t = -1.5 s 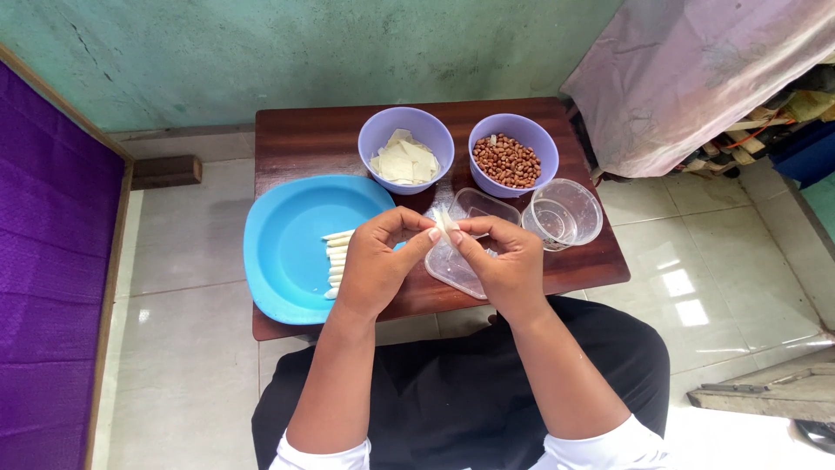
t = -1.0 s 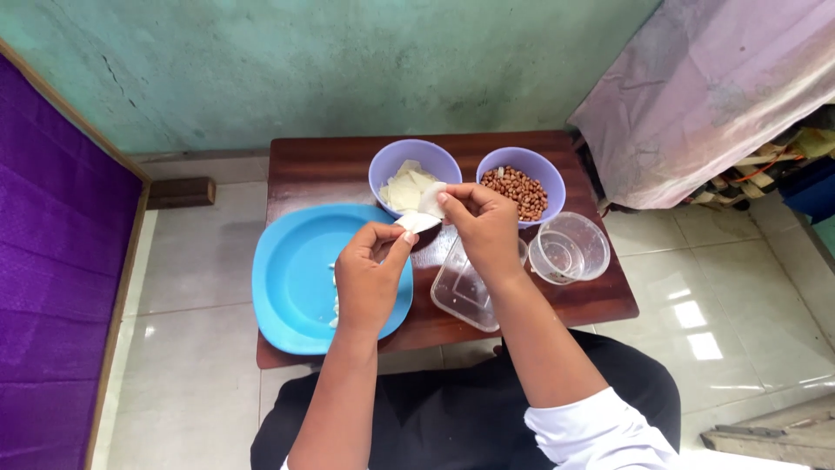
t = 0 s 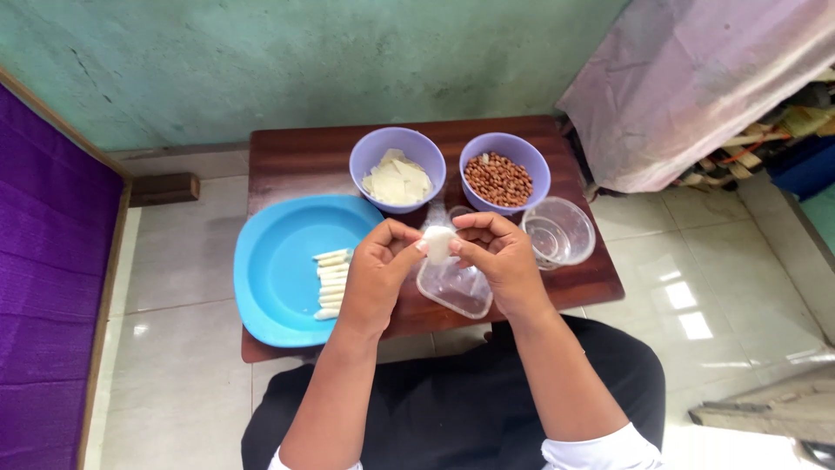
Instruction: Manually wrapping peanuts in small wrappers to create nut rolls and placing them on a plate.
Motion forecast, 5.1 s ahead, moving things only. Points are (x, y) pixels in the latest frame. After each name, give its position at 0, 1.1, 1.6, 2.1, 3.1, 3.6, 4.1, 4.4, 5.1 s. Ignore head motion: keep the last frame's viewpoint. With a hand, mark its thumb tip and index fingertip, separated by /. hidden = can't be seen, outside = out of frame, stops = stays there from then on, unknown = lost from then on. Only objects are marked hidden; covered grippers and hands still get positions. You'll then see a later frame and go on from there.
small white pastry wrapper: (437, 243) (469, 276) (469, 272) (471, 274) (481, 275) stops
left hand: (424, 243)/(421, 238) (456, 275)/(466, 263) (461, 276)/(472, 264) (466, 273)/(469, 252) (483, 290)/(475, 259) (474, 266)/(467, 261) (479, 275)/(469, 249) (478, 271)/(473, 249) (482, 273)/(476, 268)
right hand: (450, 243)/(456, 220) (475, 271)/(479, 257) (475, 273)/(479, 255) (474, 278)/(475, 269) (485, 287)/(491, 269) (481, 283)/(484, 256) (481, 285)/(483, 256) (485, 283)/(487, 255) (490, 284)/(489, 255)

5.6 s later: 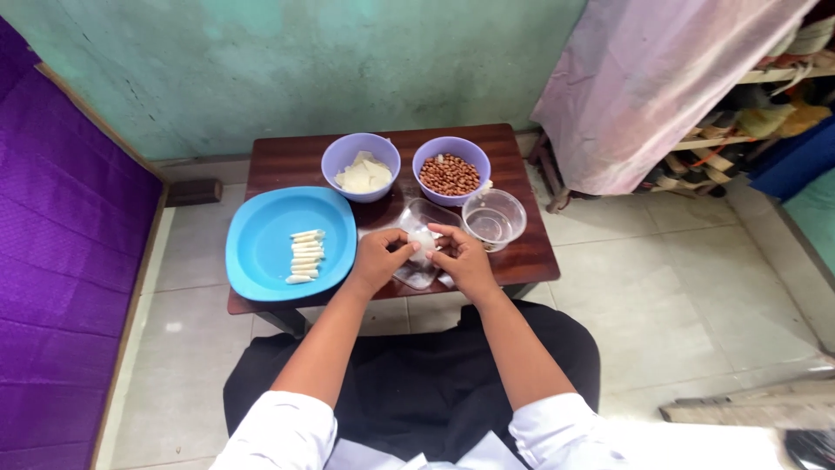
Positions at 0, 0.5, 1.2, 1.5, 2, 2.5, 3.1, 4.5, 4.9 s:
left hand: (418, 246)/(414, 245) (416, 242)/(418, 239) (409, 240)/(416, 233) (406, 241)/(419, 237) (420, 240)/(423, 236) (420, 243)/(420, 232) (421, 245)/(420, 230) (421, 249)/(418, 222) (415, 246)/(412, 229)

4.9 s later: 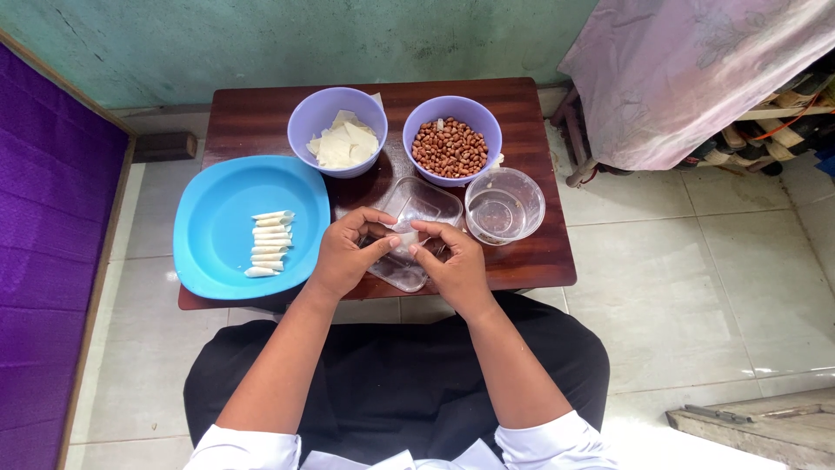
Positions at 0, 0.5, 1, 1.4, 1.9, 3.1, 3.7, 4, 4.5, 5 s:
left hand: (397, 242)/(395, 220) (406, 247)/(403, 224) (412, 249)/(408, 241) (409, 248)/(409, 235) (405, 242)/(405, 231) (405, 243)/(404, 231) (404, 243)/(401, 223) (405, 246)/(401, 223) (405, 249)/(401, 217) (411, 250)/(403, 224)
right hand: (409, 248)/(412, 224) (405, 250)/(408, 239) (411, 247)/(412, 238) (414, 245)/(412, 234) (410, 248)/(409, 241) (413, 250)/(409, 233) (415, 248)/(411, 233) (416, 243)/(416, 229) (412, 250)/(413, 234) (422, 243)/(427, 237)

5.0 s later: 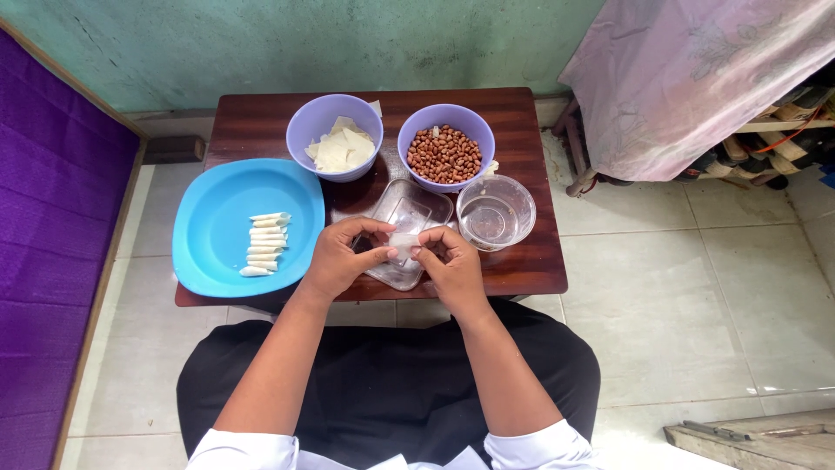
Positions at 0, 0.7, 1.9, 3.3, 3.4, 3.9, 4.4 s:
left hand: (400, 253)/(393, 228) (396, 259)/(398, 248) (398, 251)/(398, 245) (393, 257)/(394, 237) (395, 258)/(395, 232) (403, 259)/(400, 236) (399, 253)/(398, 244)

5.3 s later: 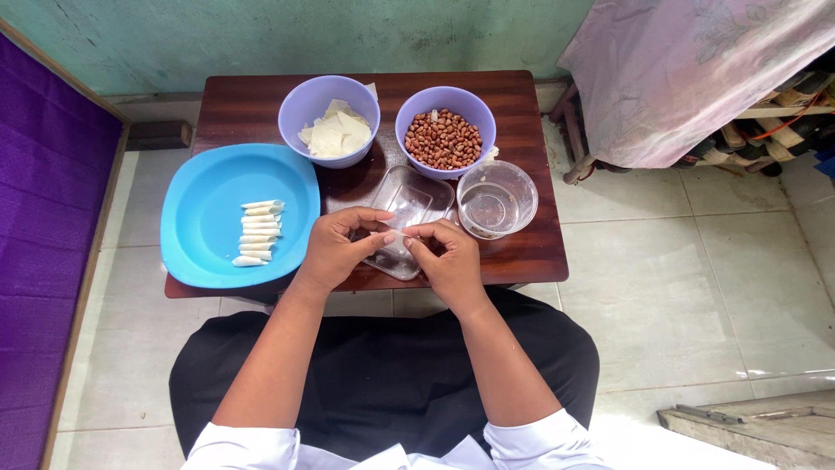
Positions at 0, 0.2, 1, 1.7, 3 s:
left hand: (393, 239)/(391, 215) (396, 243)/(392, 216) (399, 245)/(395, 218) (395, 242)/(394, 233) (393, 247)/(393, 230)

